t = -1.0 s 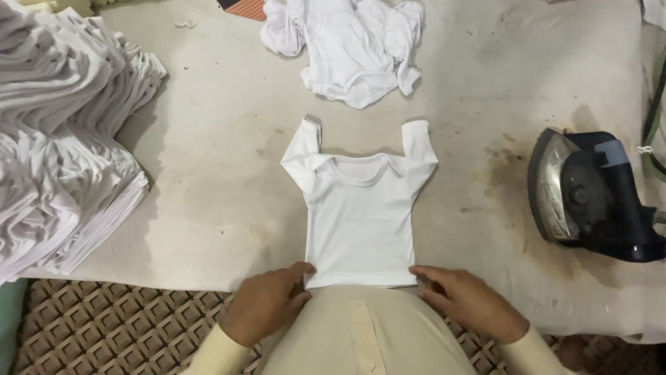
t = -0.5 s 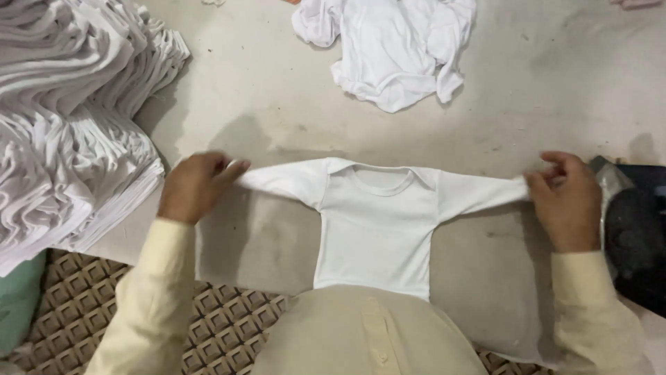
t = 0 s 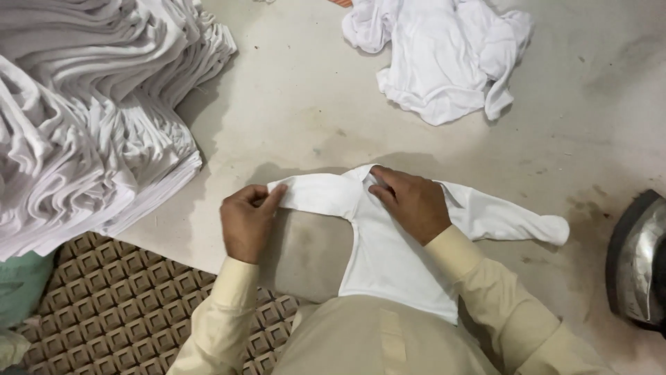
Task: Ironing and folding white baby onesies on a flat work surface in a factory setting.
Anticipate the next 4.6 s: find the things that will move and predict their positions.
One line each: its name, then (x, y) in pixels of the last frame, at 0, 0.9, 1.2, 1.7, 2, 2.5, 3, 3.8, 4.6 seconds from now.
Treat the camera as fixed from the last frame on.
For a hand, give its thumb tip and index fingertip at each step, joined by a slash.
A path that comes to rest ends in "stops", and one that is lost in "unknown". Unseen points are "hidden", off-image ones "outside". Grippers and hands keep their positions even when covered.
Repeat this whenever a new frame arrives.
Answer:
black and silver steam iron: (643, 266) (643, 266) (643, 266) (643, 266) (643, 266) (643, 266) (643, 266) (522, 247) (400, 201)
left hand: (281, 187)/(275, 195) (387, 215)/(371, 175) (399, 268)/(387, 215) (421, 212)/(429, 204) (429, 192)/(428, 185) (433, 187)/(437, 179) (477, 238)/(467, 187) (463, 235)/(462, 181) (257, 210)/(252, 190)
right hand: (374, 189)/(374, 176) (341, 313)/(348, 291) (364, 327)/(364, 311) (539, 239)/(577, 213) (560, 217)/(581, 202) (545, 231)/(551, 214) (487, 226)/(514, 198) (539, 243)/(542, 215) (378, 210)/(373, 184)

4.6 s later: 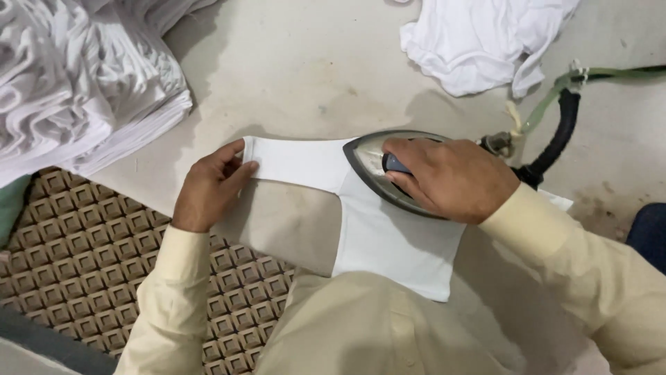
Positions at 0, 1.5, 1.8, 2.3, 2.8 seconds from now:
black and silver steam iron: (408, 173) (381, 145) (381, 149) (399, 291) (485, 336)
left hand: (253, 164)/(249, 141) (258, 169)/(230, 141) (261, 172)/(233, 145) (279, 177)/(273, 160) (402, 254)/(392, 199)
right hand: (389, 178)/(387, 150) (366, 100)/(394, 90) (366, 108)/(394, 107) (379, 316)/(388, 278) (508, 320)/(507, 294)

